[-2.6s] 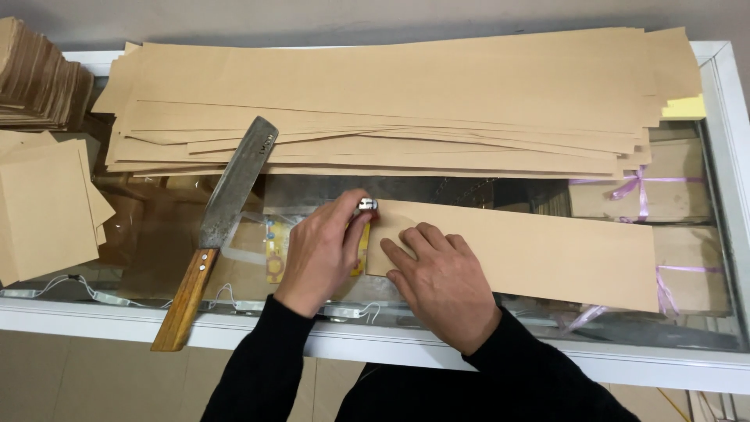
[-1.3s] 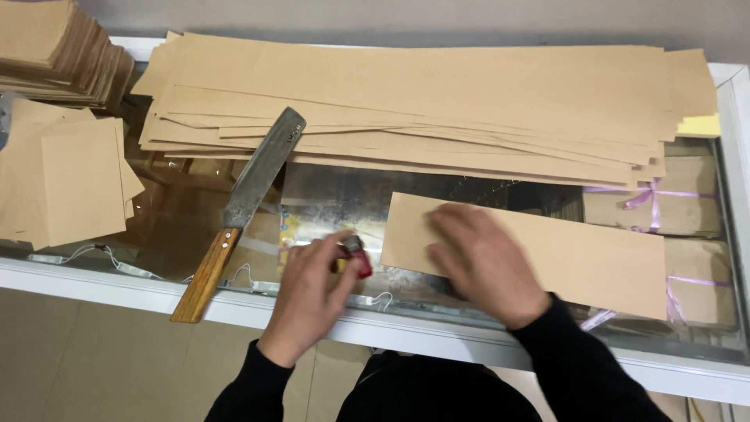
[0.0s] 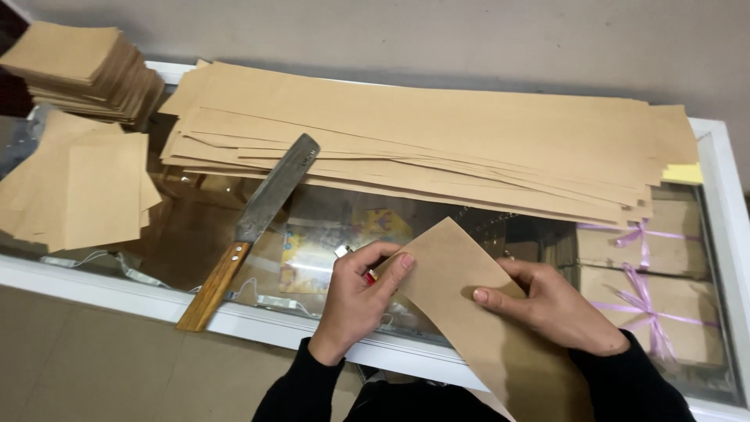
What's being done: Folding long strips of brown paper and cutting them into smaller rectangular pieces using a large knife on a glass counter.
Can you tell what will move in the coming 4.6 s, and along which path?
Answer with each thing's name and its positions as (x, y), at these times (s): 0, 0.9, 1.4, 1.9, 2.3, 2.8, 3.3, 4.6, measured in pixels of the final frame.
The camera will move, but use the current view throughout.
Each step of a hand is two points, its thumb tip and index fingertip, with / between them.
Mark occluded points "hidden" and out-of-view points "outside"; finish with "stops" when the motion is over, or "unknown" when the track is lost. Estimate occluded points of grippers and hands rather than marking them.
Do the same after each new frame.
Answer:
large knife with wooden handle: (252, 229) (253, 221) (349, 257) (351, 259) (388, 255) (412, 254) (381, 262) (375, 259)
brown paper strip: (498, 322) (515, 299) (555, 298) (550, 305) (523, 308) (517, 315) (541, 314) (535, 321)
left hand: (410, 259)/(414, 262) (253, 253)/(227, 229) (335, 288)/(316, 260) (338, 291)/(319, 262) (386, 285)/(366, 250) (406, 280)/(385, 245) (377, 294)/(358, 257) (365, 290)/(352, 250)
right hand: (473, 294)/(464, 290) (511, 271)/(503, 282) (557, 262)/(547, 270) (551, 266)/(546, 274) (520, 270)/(516, 283) (511, 282)/(503, 295) (534, 280)/(531, 296) (526, 290)/(526, 306)

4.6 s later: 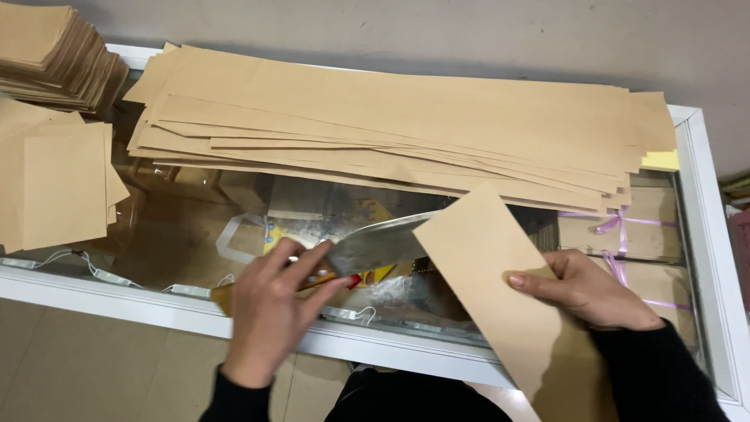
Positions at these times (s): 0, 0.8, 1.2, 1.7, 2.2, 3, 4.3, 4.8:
large knife with wooden handle: (354, 252) (347, 253) (385, 252) (347, 254) (364, 253) (223, 213) stops
brown paper strip: (516, 311) (516, 316) (488, 322) (512, 323) (495, 324) (482, 269) (354, 228) (347, 240)
brown paper strip: hidden hidden hidden hidden hidden (454, 289) (498, 307) (498, 307)
left hand: (344, 284)/(330, 244) (337, 285)/(317, 245) (384, 284)/(367, 242) (337, 289)/(318, 248) (353, 284)/(338, 243) (230, 238)/(203, 231) (266, 226)/(274, 239) (262, 241)/(270, 276)
right hand: (506, 280)/(506, 295) (507, 288)/(512, 302) (479, 298)/(469, 303) (506, 300)/(491, 307) (489, 304)/(483, 313) (488, 226)/(468, 205) (469, 258)/(489, 267) (483, 242)/(477, 245)

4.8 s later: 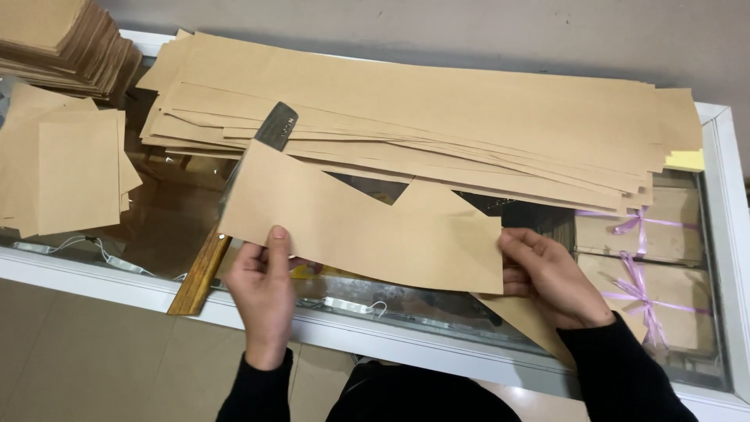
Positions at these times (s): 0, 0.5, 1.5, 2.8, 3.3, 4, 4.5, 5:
red lighter: (296, 261) (296, 261) (296, 261) (296, 261) (296, 261) (251, 225) (315, 238) (334, 236)
brown paper strip: (363, 232) (419, 255) (428, 259) (426, 262) (426, 261) (415, 256) stops
left hand: (279, 231)/(286, 266) (432, 290)/(444, 248) (378, 279)/(377, 234) (377, 275)/(379, 239) (377, 276)/(378, 236) (280, 243)/(268, 222) (327, 247)/(306, 218) (350, 248)/(346, 231)
right hand: (500, 238)/(493, 241) (480, 253)/(473, 267) (478, 255)/(493, 274) (483, 259)/(482, 274) (494, 239)/(506, 252) (381, 287)/(376, 255) (377, 292)/(375, 261) (374, 293)/(368, 257)

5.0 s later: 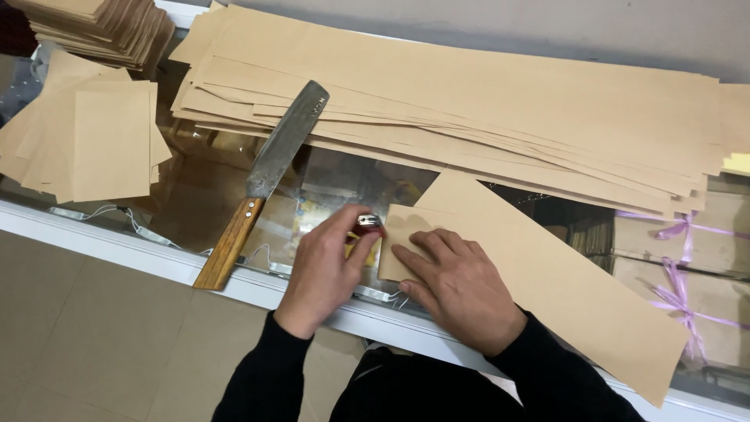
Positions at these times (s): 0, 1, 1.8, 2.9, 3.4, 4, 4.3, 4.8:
large knife with wooden handle: (262, 182) (262, 182) (262, 182) (262, 182) (263, 183) (350, 228) stops
red lighter: (364, 225) (383, 210) (365, 273) (337, 259) (371, 258) stops
brown paper strip: (443, 251) (444, 252) (441, 252) (440, 268) (498, 246) (554, 242) stops
left hand: (378, 238)/(374, 220) (386, 224)/(388, 209) (369, 284)/(371, 261) (387, 245)/(396, 247) (270, 220)/(232, 191) (338, 263)/(314, 235) stops
right hand: (399, 285)/(395, 248) (399, 285)/(396, 254) (424, 266)/(427, 224) (463, 283)/(446, 271) (504, 257)/(491, 263) (559, 249)/(544, 257) stops

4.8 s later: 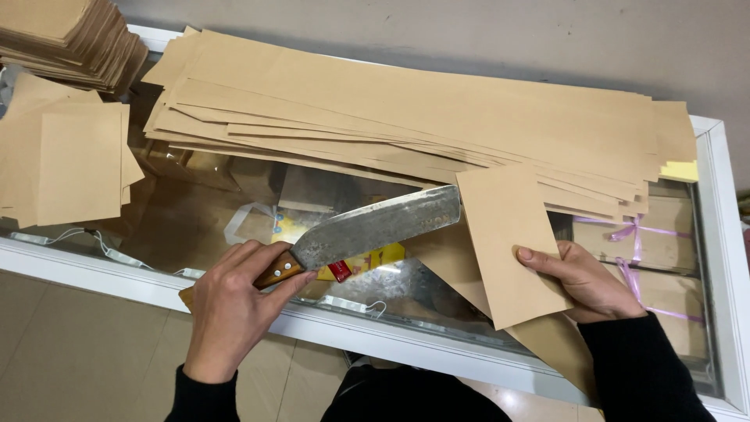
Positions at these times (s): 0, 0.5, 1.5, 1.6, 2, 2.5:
large knife with wooden handle: (322, 245) (348, 242) (350, 253) (374, 255) (371, 250) (393, 257)
brown paper strip: (513, 246) (491, 251) (495, 268) (484, 271) (490, 273) (468, 281)
left hand: (313, 277)/(287, 253) (339, 276)/(318, 245) (345, 287)/(321, 251) (366, 284)/(346, 250) (360, 281)/(341, 244) (389, 284)/(367, 246)
right hand: (520, 254)/(511, 263) (501, 263)/(492, 269) (505, 281)/(499, 293) (494, 283)/(487, 291) (501, 285)/(492, 297) (480, 292)/(473, 300)

